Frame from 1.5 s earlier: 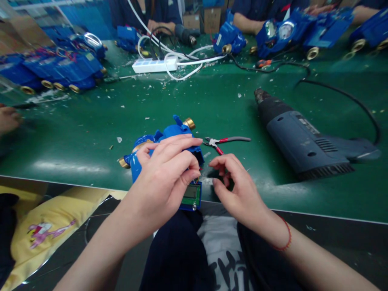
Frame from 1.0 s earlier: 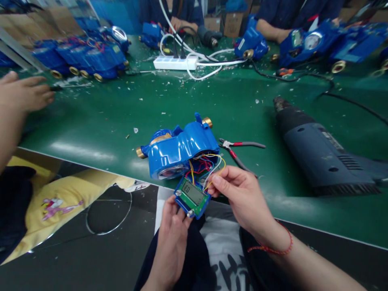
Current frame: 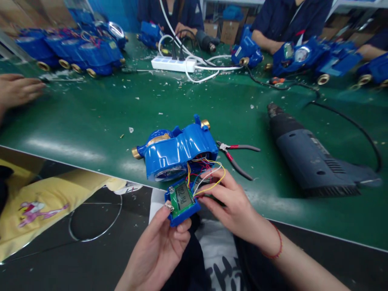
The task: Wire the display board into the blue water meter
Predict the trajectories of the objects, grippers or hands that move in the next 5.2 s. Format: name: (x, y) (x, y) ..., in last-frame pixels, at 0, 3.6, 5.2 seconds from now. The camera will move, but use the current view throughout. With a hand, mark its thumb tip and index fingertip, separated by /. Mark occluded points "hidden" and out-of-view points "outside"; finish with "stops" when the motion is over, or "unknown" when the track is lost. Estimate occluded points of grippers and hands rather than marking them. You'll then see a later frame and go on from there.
LCD display board in blue holder: (182, 199) (205, 205) (202, 212)
left hand: (173, 206)/(174, 203) (206, 192)/(204, 197) (208, 184)/(205, 192)
right hand: (204, 199)/(196, 196) (208, 178)/(209, 185) (214, 182)/(217, 178)

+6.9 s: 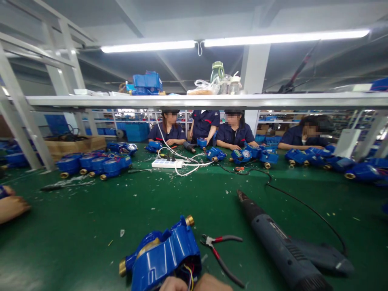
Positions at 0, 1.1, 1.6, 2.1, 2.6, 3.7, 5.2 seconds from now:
bundle of thin colored wires: hidden hidden (184, 284) (180, 285) (178, 276) (179, 281) outside

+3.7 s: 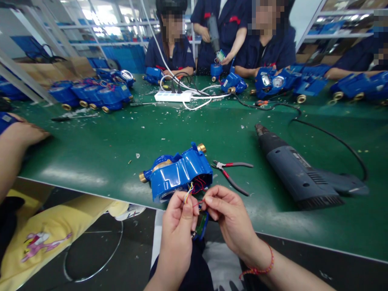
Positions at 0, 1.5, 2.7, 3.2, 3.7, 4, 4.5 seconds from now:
LCD display board in blue holder: (201, 226) hidden (202, 226) (201, 221) (200, 217) (200, 218) (201, 220)
right hand: (205, 197)/(207, 202) (200, 203)/(203, 212) (202, 205)/(203, 214) (196, 207)/(197, 214) (212, 188)/(213, 200) (199, 207)/(197, 204) (200, 198)/(201, 206)

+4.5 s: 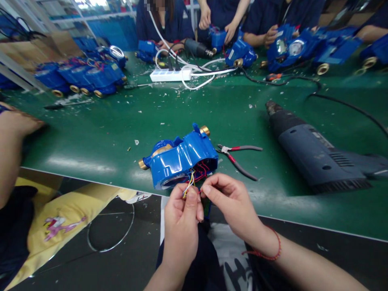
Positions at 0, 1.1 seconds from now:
LCD display board in blue holder: (206, 207) (196, 202)
bundle of thin colored wires: (191, 182) (200, 178)
left hand: (193, 185)/(196, 198) (189, 210)/(198, 203)
right hand: (204, 184)/(205, 193) (218, 179)/(222, 193)

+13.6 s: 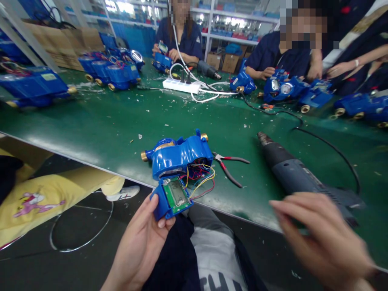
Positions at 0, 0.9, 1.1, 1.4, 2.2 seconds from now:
LCD display board in blue holder: (174, 196) (177, 196) (182, 197) (176, 198) (175, 198)
right hand: (258, 212)/(252, 212) (211, 190)/(205, 194) (216, 187)/(212, 191) (240, 178)/(236, 189) (229, 179)/(227, 185)

